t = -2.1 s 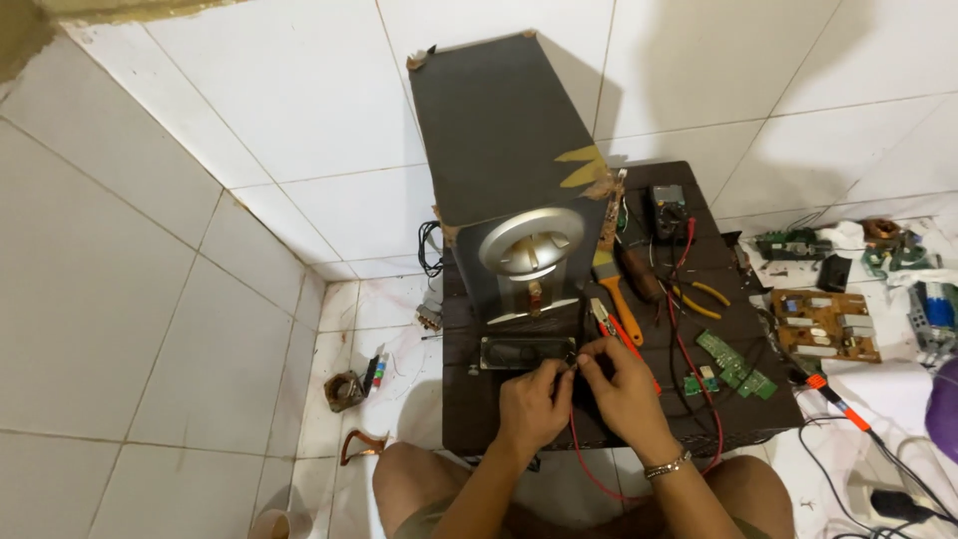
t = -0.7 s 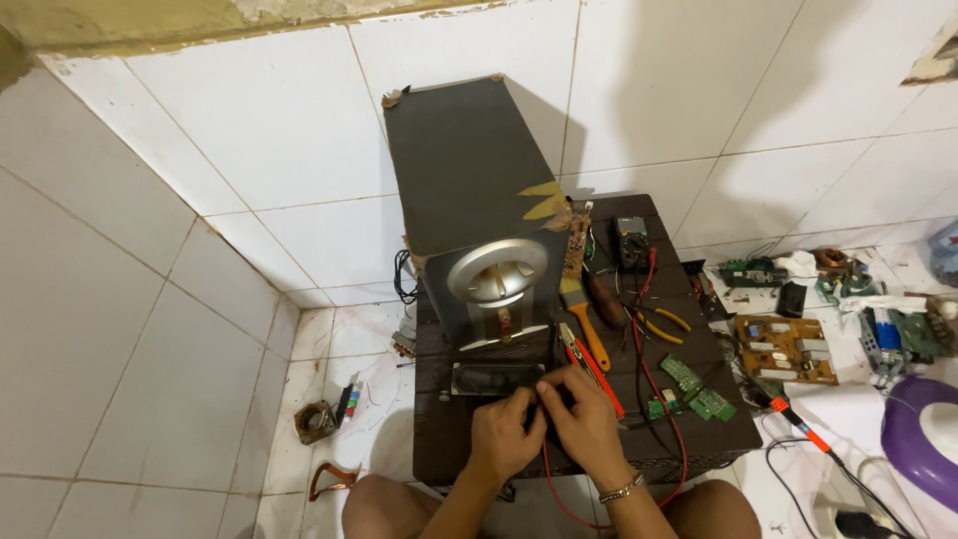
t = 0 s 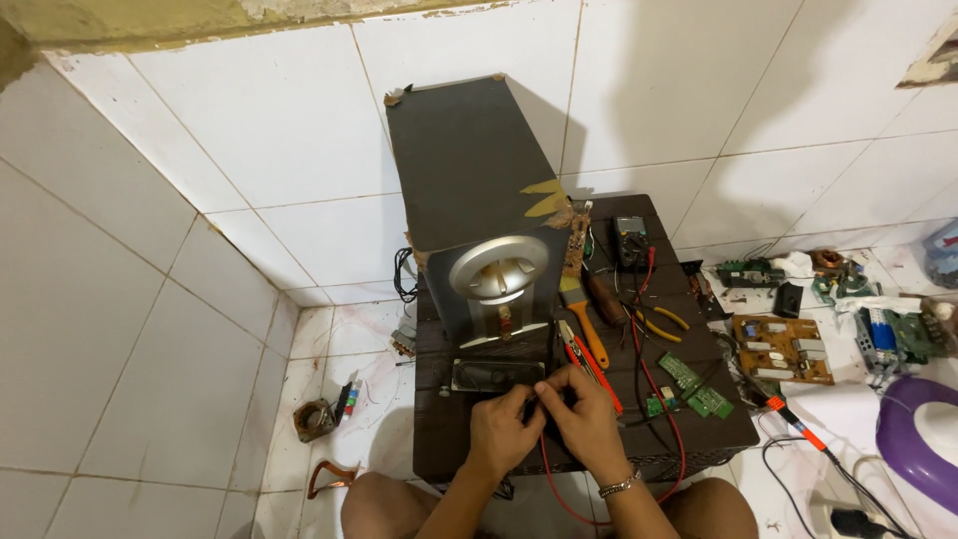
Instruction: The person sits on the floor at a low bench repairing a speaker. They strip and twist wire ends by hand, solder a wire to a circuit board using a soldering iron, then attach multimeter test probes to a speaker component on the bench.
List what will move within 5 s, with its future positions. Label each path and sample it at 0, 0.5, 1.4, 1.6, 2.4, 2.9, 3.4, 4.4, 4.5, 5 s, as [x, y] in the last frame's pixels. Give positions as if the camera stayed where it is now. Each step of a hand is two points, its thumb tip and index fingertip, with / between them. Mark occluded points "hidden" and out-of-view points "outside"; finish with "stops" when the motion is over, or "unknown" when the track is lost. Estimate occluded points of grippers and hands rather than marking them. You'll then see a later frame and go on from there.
small rectangular black speaker driver: [497, 376] [497, 376] [495, 373] [493, 371] [498, 375] [489, 375] [489, 375] [500, 383] [500, 384] [485, 401]
red utility knife: [590, 367] [590, 367] [590, 367] [590, 367] [590, 367] [566, 338] [597, 364] [595, 413] [585, 425] [574, 460]
red multimeter test lead: [587, 520] [588, 520] [591, 521] [591, 522] [684, 445] stops
left hand: [538, 406]/[531, 400] [539, 403]/[529, 405] [533, 394]/[527, 394] [529, 392]/[524, 392] [496, 378]/[507, 376] [437, 396]/[426, 380] [490, 443]/[436, 382] [480, 375]/[512, 383] [481, 376]/[513, 387] [477, 380]/[496, 383]
right hand: [540, 390]/[547, 394] [540, 387]/[548, 392] [531, 378]/[543, 381] [521, 372]/[537, 376] [589, 328]/[604, 302] [575, 359]/[581, 330] [601, 372]/[608, 349] [599, 404]/[606, 373] [587, 411]/[589, 372] [521, 427]/[520, 416]

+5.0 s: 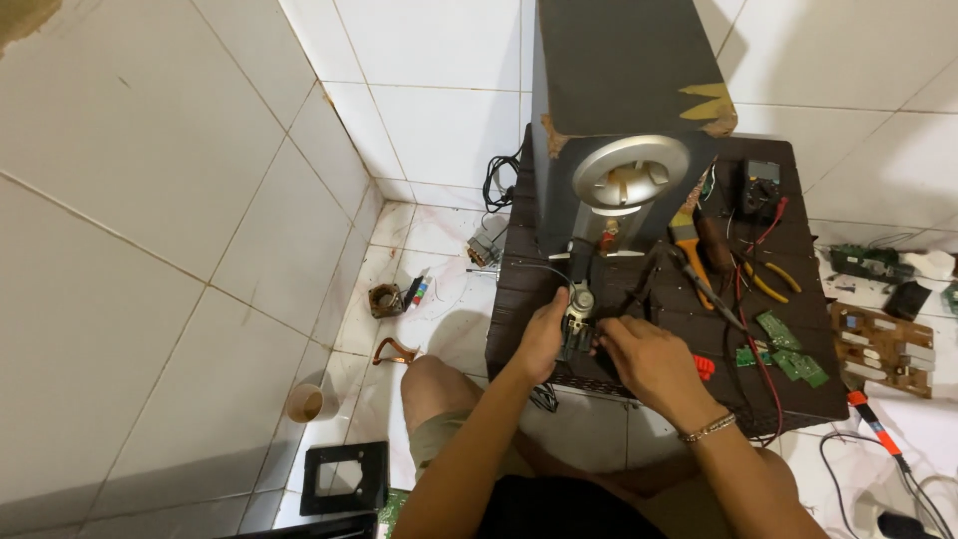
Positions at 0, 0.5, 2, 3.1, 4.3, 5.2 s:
small rectangular black speaker driver: [578, 304] [577, 308] [584, 311] [618, 316] [622, 308] [625, 298]
red utility knife: [681, 361] [677, 360] [635, 325] [721, 381] hidden hidden
left hand: [581, 279]/[587, 295] [566, 285]/[571, 295] [582, 364]/[566, 321] [621, 364]/[601, 340] [603, 335]/[602, 305] [607, 332]/[601, 296]
right hand: [605, 338]/[605, 329] [599, 336]/[597, 328] [614, 329]/[630, 297] [630, 340]/[629, 337] [632, 313]/[626, 308] [630, 324]/[630, 315]

